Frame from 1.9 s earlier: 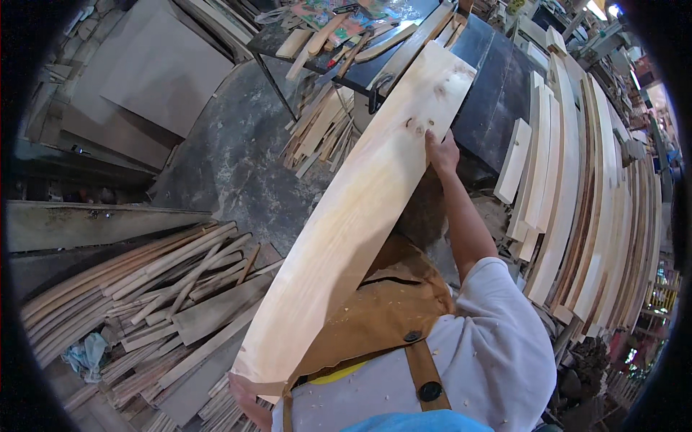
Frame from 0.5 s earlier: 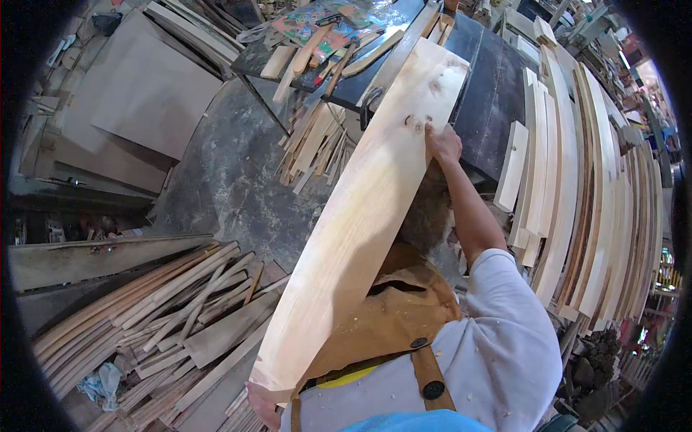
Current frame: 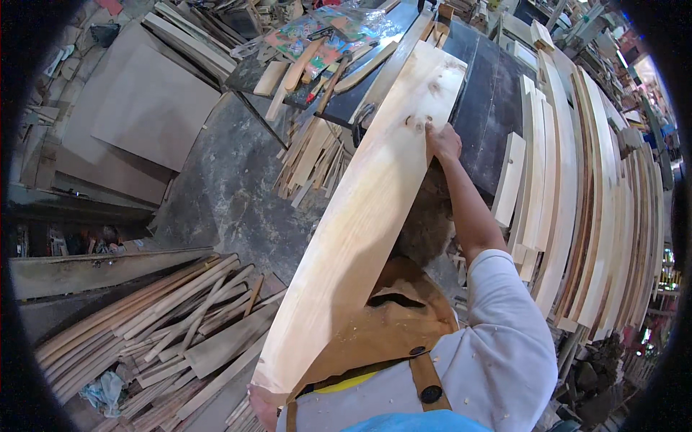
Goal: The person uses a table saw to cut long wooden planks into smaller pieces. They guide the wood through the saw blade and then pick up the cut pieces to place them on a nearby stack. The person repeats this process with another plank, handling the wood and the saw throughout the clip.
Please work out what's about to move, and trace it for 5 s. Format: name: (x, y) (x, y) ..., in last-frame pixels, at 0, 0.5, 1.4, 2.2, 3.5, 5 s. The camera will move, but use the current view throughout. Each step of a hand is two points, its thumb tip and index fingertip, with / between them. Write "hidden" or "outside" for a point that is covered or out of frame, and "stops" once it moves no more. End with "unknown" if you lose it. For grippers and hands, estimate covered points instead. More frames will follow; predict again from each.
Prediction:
wide pale wooden plank: (368, 197) (373, 181) (380, 176) (383, 165) (393, 142) (398, 143)
left hand: (249, 380)/(258, 377) (253, 373)/(263, 370) (255, 364)/(265, 361) (257, 356)/(269, 354) (269, 332)/(280, 333) (294, 297)/(304, 298)
right hand: (428, 125)/(442, 129) (436, 106)/(449, 112) (435, 109)/(447, 116) (438, 101)/(450, 108) (442, 93)/(453, 100) (433, 120)/(441, 125)

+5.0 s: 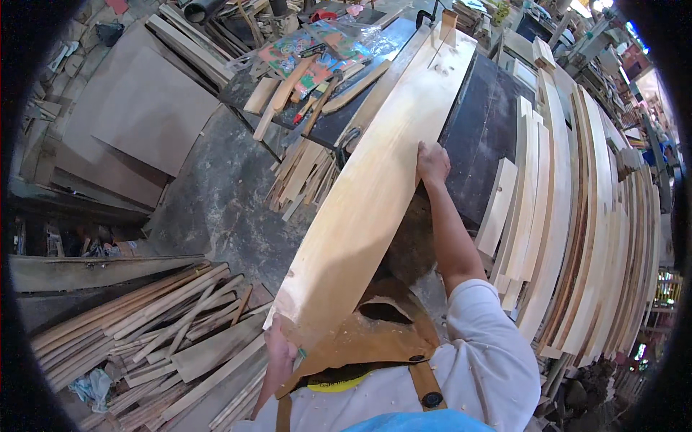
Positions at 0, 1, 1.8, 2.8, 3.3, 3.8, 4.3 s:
wide pale wooden plank: (384, 167) (395, 145) (409, 123) (417, 108) (422, 95) (426, 86) (415, 113)
left hand: (276, 314)/(286, 315) (294, 282)/(304, 282) (315, 251)/(321, 246) (330, 230)/(334, 227) (343, 204)/(350, 208) (346, 199)/(352, 201) (351, 202)/(348, 199)
right hand: (421, 144)/(431, 149) (419, 152)/(428, 156) (432, 124)/(440, 132) (434, 128)/(442, 135) (441, 111)/(448, 119) (439, 112)/(447, 118) (438, 121)/(445, 127)

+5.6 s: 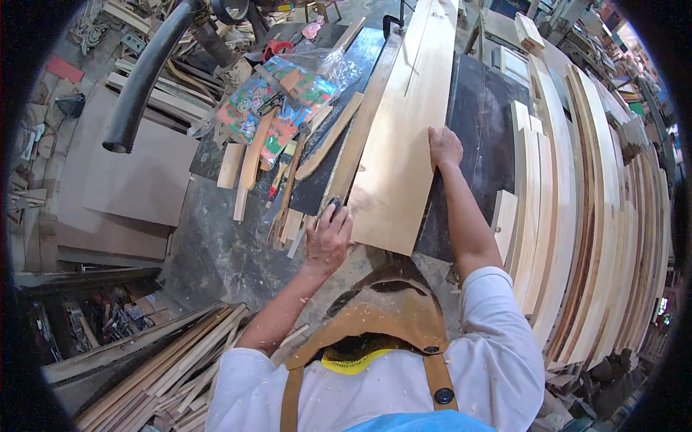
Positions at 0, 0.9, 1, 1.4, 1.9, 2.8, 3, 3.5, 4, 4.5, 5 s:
wide pale wooden plank: (414, 106) (413, 104) (412, 103) (416, 100) (418, 98) (421, 83) (420, 83) (420, 82) (423, 76) stops
left hand: (351, 241)/(351, 217) (355, 229)/(355, 202) (355, 228)/(355, 201) (357, 229)/(355, 200) (350, 221)/(357, 198) (360, 192)/(364, 170) (356, 189)/(363, 170) (357, 181)/(365, 165) (362, 168)/(369, 153) (364, 158)/(371, 143) (365, 154)/(370, 144)
right hand: (430, 129)/(440, 135) (403, 224)/(423, 175) (405, 237)/(423, 181) (422, 171)/(434, 168) (425, 164)/(434, 166) (432, 137)/(440, 142) (432, 137)/(440, 141) (434, 130)/(441, 137) (436, 120)/(443, 126) (436, 113)/(444, 120) (438, 114)/(444, 121)

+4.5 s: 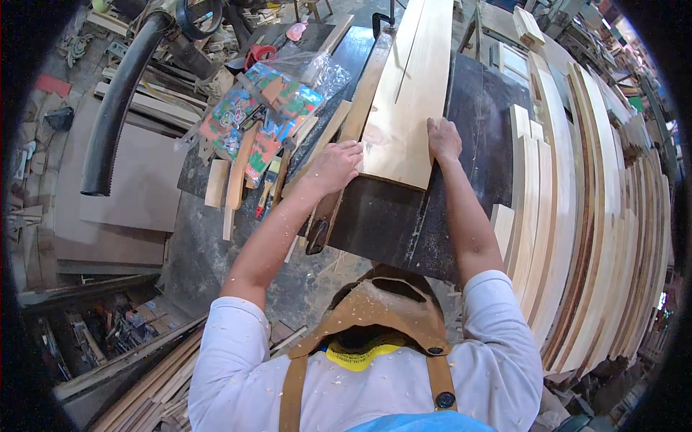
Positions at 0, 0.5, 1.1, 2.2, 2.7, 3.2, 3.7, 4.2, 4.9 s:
wide pale wooden plank: (417, 73) (416, 78) (418, 70) (421, 69) (422, 68) (423, 70) (424, 67) stops
left hand: (354, 172)/(360, 156) (354, 168)/(360, 157) (359, 159)/(363, 146) (363, 144)/(365, 137) (363, 142)/(367, 130) (364, 138)/(368, 126) (365, 135)/(369, 123) (367, 129)/(371, 119) (370, 123)/(374, 111)
right hand: (431, 120)/(439, 126) (432, 121)/(439, 127) (435, 110)/(441, 118) (437, 102)/(443, 109) (436, 98)/(443, 105) (438, 95)/(444, 102) (438, 93)/(444, 100) (438, 90)/(445, 97) (440, 84)/(446, 90)

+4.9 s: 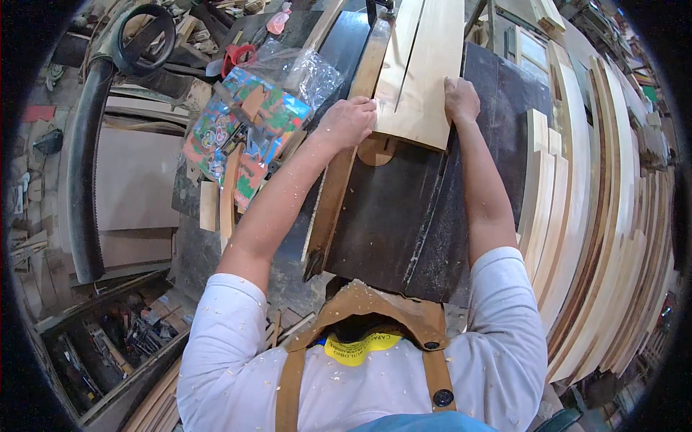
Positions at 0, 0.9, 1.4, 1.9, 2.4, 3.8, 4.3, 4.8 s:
wide pale wooden plank: (432, 56) (436, 53) (432, 48) (439, 49) (461, 161) (440, 202) (468, 180) (487, 167)
narrow pale wood strip: (398, 52) (402, 45) (405, 24) hidden hidden hidden hidden hidden
left hand: (366, 130)/(370, 117) (370, 113)/(375, 101) (371, 75)/(373, 54) (379, 215)/(379, 216) (386, 311)/(380, 305) (363, 334)/(361, 337) (330, 354)/(330, 353) (307, 345)/(310, 347)
right hand: (448, 79)/(454, 85) (450, 66)/(457, 72) (449, 62)/(457, 68) (462, 87)/(464, 89) (457, 252)/(460, 239) (422, 293)/(425, 282) (450, 303)/(458, 293) (348, 314)/(354, 302)

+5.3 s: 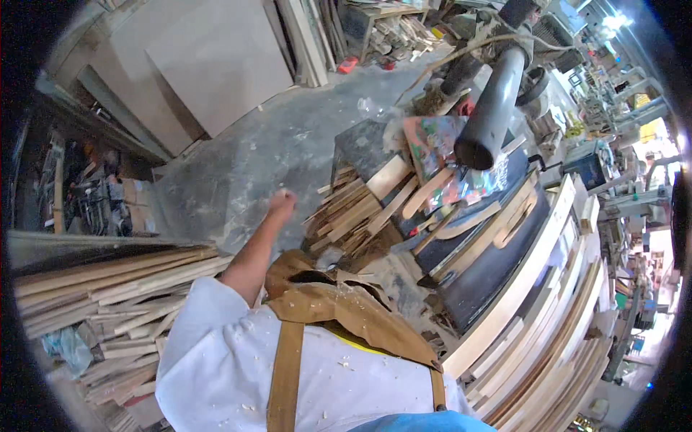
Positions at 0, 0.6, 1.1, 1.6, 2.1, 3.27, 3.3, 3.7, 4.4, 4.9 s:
yellow and black utility knife: hidden hidden hidden (429, 65) (326, 302) (450, 416) (452, 412) (452, 390) (424, 398) (450, 393)
left hand: (298, 196)/(295, 200) (440, 86)/(439, 89) (469, 117)/(467, 116) (429, 70)/(428, 72) (330, 304)/(341, 313) (452, 402)/(448, 409) (455, 400)/(452, 406) (398, 372)/(396, 367) (424, 358)/(421, 358) (415, 379)/(414, 372)
right hand: (401, 318)/(401, 321) (306, 297)/(303, 298) (248, 279)/(243, 285) (259, 283)/(257, 285) (323, 323)/(328, 305) (446, 411)/(454, 407) (451, 408)/(457, 405) (447, 385)/(450, 380) (422, 389)/(425, 387) (449, 384)/(451, 379)

